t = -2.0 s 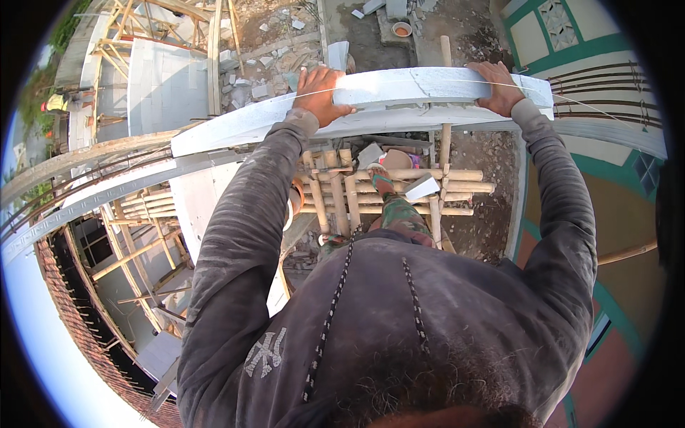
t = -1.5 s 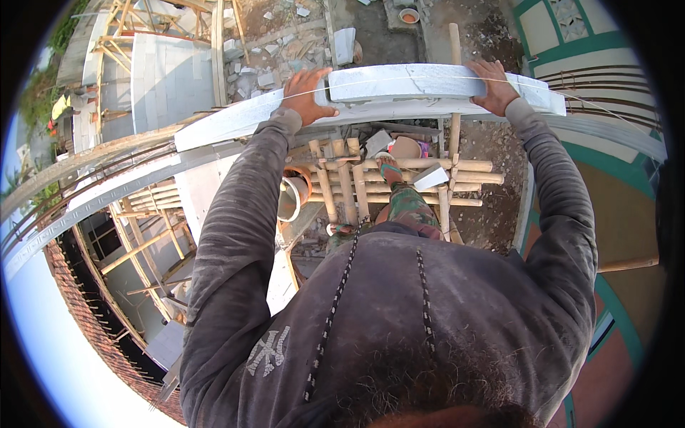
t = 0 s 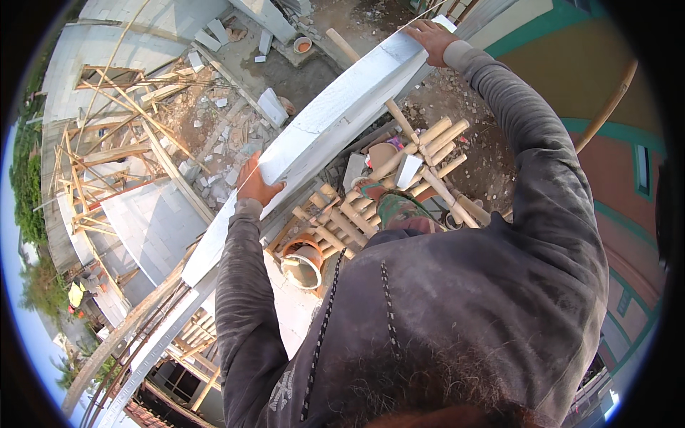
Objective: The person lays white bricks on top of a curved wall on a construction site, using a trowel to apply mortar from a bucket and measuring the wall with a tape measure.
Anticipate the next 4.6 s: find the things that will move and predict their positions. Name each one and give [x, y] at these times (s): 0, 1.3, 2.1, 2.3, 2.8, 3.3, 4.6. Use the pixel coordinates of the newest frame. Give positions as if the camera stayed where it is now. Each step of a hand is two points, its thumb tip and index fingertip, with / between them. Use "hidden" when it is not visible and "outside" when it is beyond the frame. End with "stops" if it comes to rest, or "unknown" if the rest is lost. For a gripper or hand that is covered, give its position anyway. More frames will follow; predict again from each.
large white brick: [337, 105] [336, 105] [348, 93] [347, 93] [340, 100] [300, 139] [309, 129]
left hand: [282, 184]/[256, 153] [286, 179]/[255, 147] [316, 109]/[300, 117] [315, 110]/[299, 117] [316, 111]/[300, 111] [261, 176]/[253, 172] [264, 172]/[256, 167]
right hand: [435, 52]/[401, 27] [421, 56]/[402, 27] [335, 58]/[352, 68] [337, 53]/[356, 64] [338, 62]/[355, 71] [315, 89]/[336, 93] [250, 167]/[267, 162]

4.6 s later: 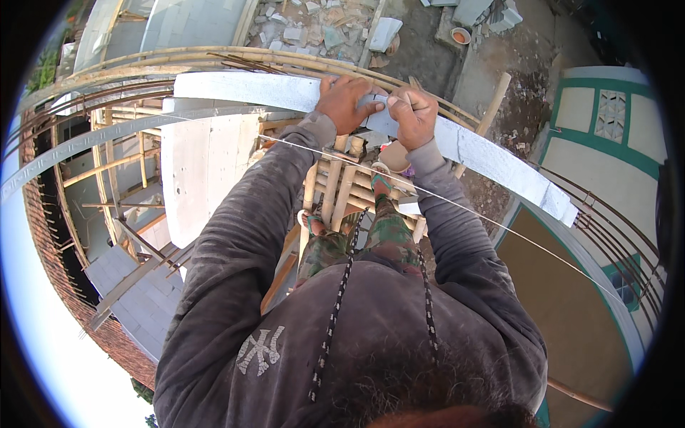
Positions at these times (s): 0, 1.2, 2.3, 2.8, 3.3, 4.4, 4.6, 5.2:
large white brick: [447, 137] [463, 143] stops
white mortar bucket: [269, 175] [269, 175] [269, 175] [269, 175] [269, 175] [267, 178] [268, 197] [244, 239]
wooden-handled trowel: [269, 166] [269, 166] [269, 166] [269, 166] [269, 166] [267, 174] [340, 182] [402, 148]
left hand: [378, 107]/[374, 92] [363, 103]/[358, 62] [287, 241]/[287, 238] [328, 262]/[327, 259] [308, 261]/[304, 258] [276, 195]/[280, 190] [275, 216]/[277, 208] [256, 258]/[254, 255]
right hand: [390, 100]/[405, 118] [437, 234]/[437, 237] [423, 182]/[423, 178] [425, 177]/[425, 176] [386, 194]/[392, 189] [293, 180]/[291, 165] [359, 196]/[368, 181] [427, 182]/[443, 172]

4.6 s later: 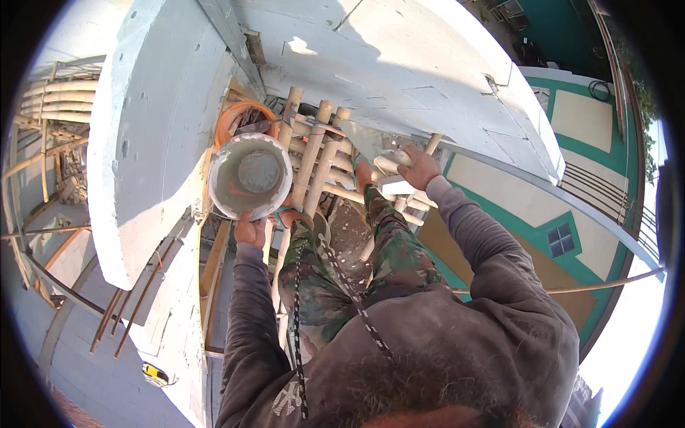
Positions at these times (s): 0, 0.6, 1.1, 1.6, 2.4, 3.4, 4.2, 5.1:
white mortar bucket: [249, 178] [218, 249] [215, 179] [378, 132] [491, 299] [354, 377] outside outside
wooden-handled trowel: [372, 150] [487, 111] [516, 153] [507, 139] [351, 30] [269, 163] [261, 126] [275, 128]
left hand: [248, 210]/[246, 200] [230, 279]/[224, 275] [219, 233]/[206, 228] [326, 176]/[309, 148] [350, 289]/[271, 321] [306, 339]/[209, 331] [308, 368]/[212, 378] [331, 361]/[240, 370]
right hand: [401, 166]/[405, 150] [500, 148]/[505, 141] [521, 179]/[524, 172] [514, 182]/[516, 172] [469, 98]/[442, 52] [433, 228]/[374, 187] [431, 216]/[374, 194] [435, 217]/[384, 179]

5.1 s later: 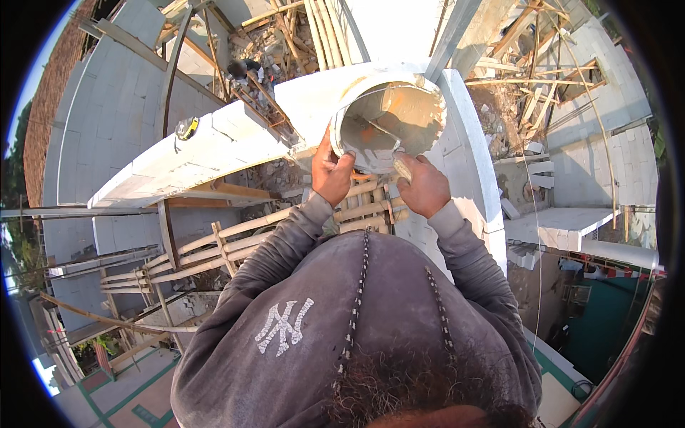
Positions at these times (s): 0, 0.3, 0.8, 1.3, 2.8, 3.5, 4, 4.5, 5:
white mortar bucket: [387, 119] [382, 125] [355, 147] [328, 91] [343, 41] [351, 44] stops
wooden-handled trowel: [392, 135] [381, 141] [334, 45] stops
left hand: [350, 153]/[344, 122] [344, 160]/[342, 135] [338, 158]/[335, 133] [287, 102]/[290, 89] [249, 253]/[251, 251] [261, 253]/[263, 251] [267, 259]/[266, 254] [269, 257]/[267, 252] [271, 257]/[271, 250]
right hand: [404, 180]/[403, 152] [407, 171]/[404, 153] [341, 117]/[339, 98] [358, 38]/[361, 45] [376, 8]/[371, 11] [374, 15]/[376, 18] [367, 18]/[374, 20] stops

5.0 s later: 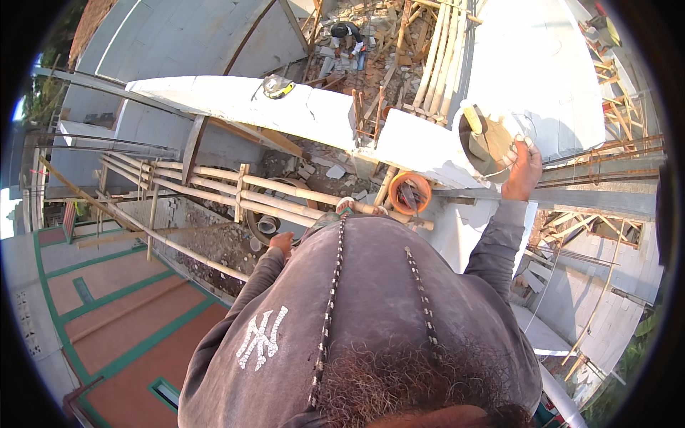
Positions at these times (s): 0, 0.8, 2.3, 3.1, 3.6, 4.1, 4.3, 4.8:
yellow and black tape measure: [277, 87] [277, 87] [277, 87] [280, 86] [282, 83] [213, 166] [192, 183] [171, 233]
left hand: [290, 243]/[292, 236] [305, 236]/[306, 230] [298, 247]/[297, 245] [235, 228]/[238, 230] [263, 270]/[266, 272] [199, 177]/[191, 161] [185, 179]/[202, 168] [162, 230]/[172, 223]
right hand: [518, 137]/[521, 137] [527, 135]/[542, 140] [419, 204]/[415, 200] [282, 100]/[296, 71] [283, 95]/[294, 70] [216, 178]/[213, 160] [189, 188]/[197, 179] [242, 90]/[246, 72]

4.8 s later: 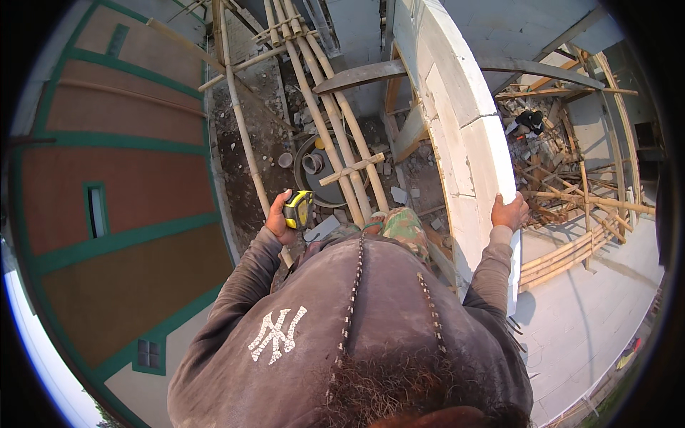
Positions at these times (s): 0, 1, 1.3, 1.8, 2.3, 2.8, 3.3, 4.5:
yellow and black tape measure: [298, 209] [332, 94] [340, 84] [322, 51] [259, 19] [281, 22] [288, 18] [292, 21]
left hand: [288, 192]/[307, 195] [338, 77]/[337, 79] [344, 73]/[339, 68] [318, 43]/[322, 37] [267, 14]/[267, 19] [282, 11]/[283, 13] [288, 10]/[290, 13] [285, 16]/[287, 16]
right hand: [499, 197]/[518, 192] [424, 86]/[429, 84] [347, 69]/[344, 70] [358, 21]/[360, 23] outside [448, 70]/[451, 74] [379, 161]/[376, 166] [403, 142]/[401, 150]

